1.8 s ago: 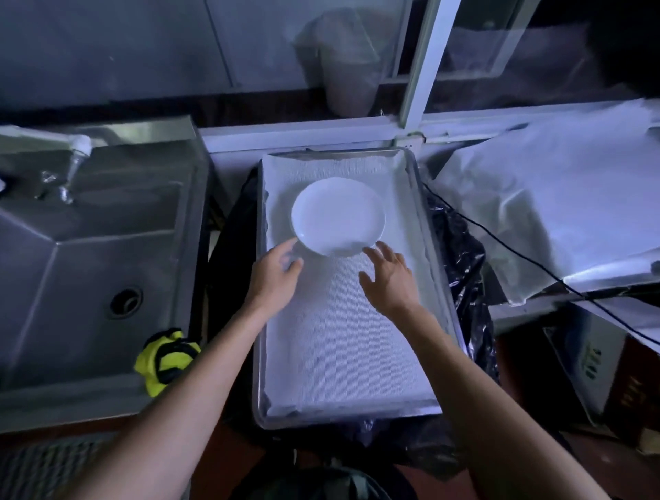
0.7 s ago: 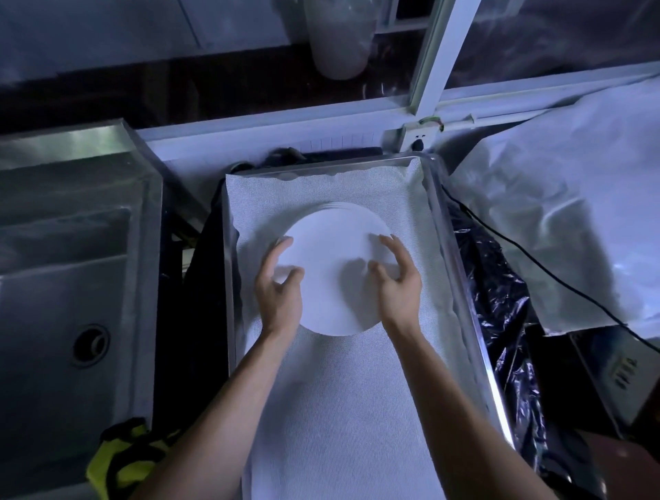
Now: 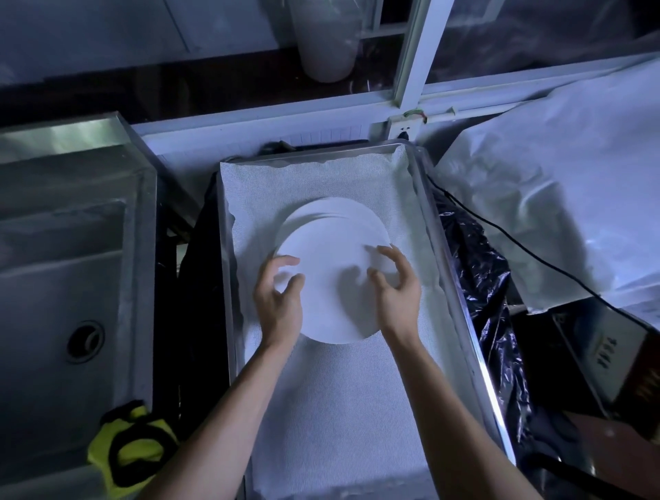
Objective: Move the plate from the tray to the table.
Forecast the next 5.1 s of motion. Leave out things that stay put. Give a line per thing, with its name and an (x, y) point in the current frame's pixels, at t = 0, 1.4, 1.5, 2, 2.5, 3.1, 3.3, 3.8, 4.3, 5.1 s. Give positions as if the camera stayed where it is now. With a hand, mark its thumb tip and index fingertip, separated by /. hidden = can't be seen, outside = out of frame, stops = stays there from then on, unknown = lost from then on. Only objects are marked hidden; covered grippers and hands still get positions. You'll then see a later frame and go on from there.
small white round plate: (336, 279) (353, 337) (363, 345) (498, 475) outside hidden hidden hidden hidden hidden
left hand: (300, 280)/(300, 267) (317, 319)/(319, 298) (328, 324)/(328, 297) (464, 425)/(472, 387) outside unknown
right hand: (371, 273)/(375, 250) (392, 335)/(400, 310) (399, 345)/(408, 320) (536, 498)/(555, 484) outside unknown

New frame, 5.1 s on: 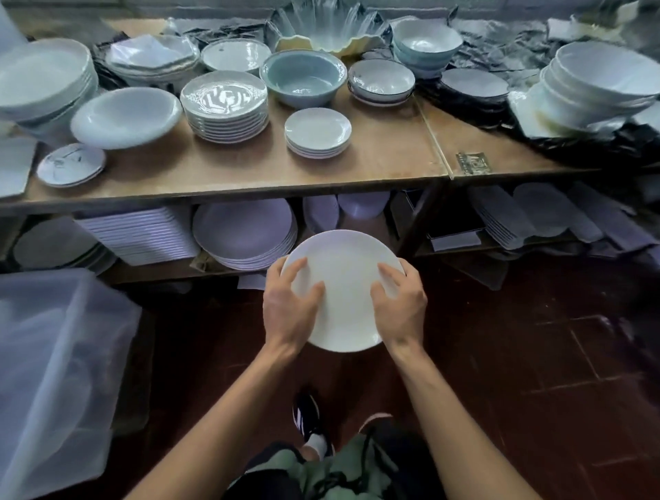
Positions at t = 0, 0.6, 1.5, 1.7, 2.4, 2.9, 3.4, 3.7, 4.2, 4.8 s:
small white round plate: (342, 291) (330, 165) (319, 115) (318, 112) (319, 113) (319, 114) (317, 114) (317, 114) (317, 114) hidden
left hand: (320, 285)/(308, 260) (309, 166)/(299, 149) (305, 120)/(302, 110) (302, 118)/(301, 110) (303, 116)/(301, 111) (301, 117)/(299, 113) (304, 123)/(302, 114) (335, 112)/(339, 106) (438, 170)/(446, 172) (619, 401)/(638, 408)
right hand: (377, 285)/(382, 265) (355, 164)/(356, 151) (339, 122)/(342, 114) (338, 120)/(340, 112) (339, 122)/(341, 115) (340, 122)/(342, 116) (338, 122)/(339, 115) (361, 126)/(362, 123) (447, 207)/(455, 204) (614, 468)/(614, 461)

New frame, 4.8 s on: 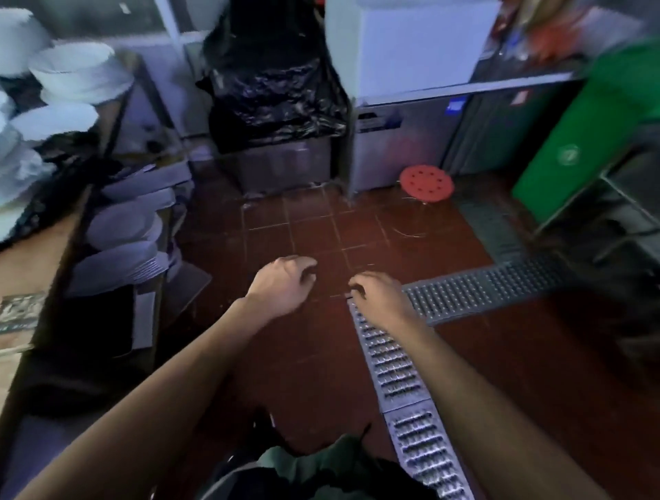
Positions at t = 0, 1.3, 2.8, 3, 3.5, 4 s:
left hand: (312, 275)/(315, 261) outside outside outside outside outside
right hand: (354, 289)/(349, 284) outside outside outside outside outside

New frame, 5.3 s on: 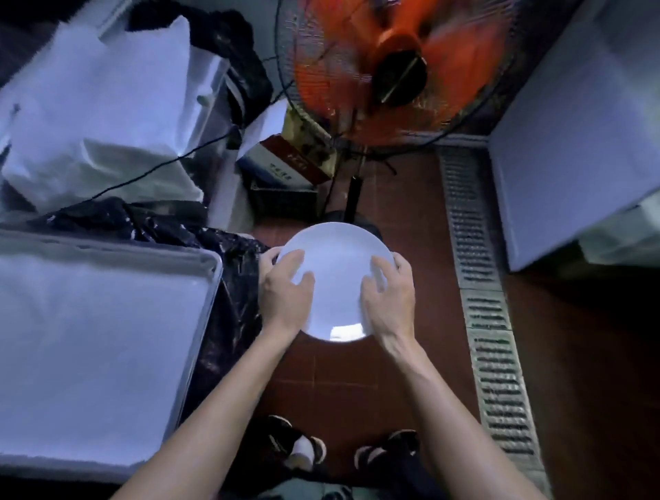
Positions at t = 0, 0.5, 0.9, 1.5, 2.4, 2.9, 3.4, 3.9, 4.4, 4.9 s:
small white round plate: (336, 281) (553, 322) outside outside outside outside outside outside outside outside
left hand: (305, 276)/(304, 257) (531, 303)/(534, 284) outside outside outside outside outside outside outside outside
right hand: (370, 279)/(367, 267) (594, 333)/(597, 315) outside outside outside outside outside outside outside outside

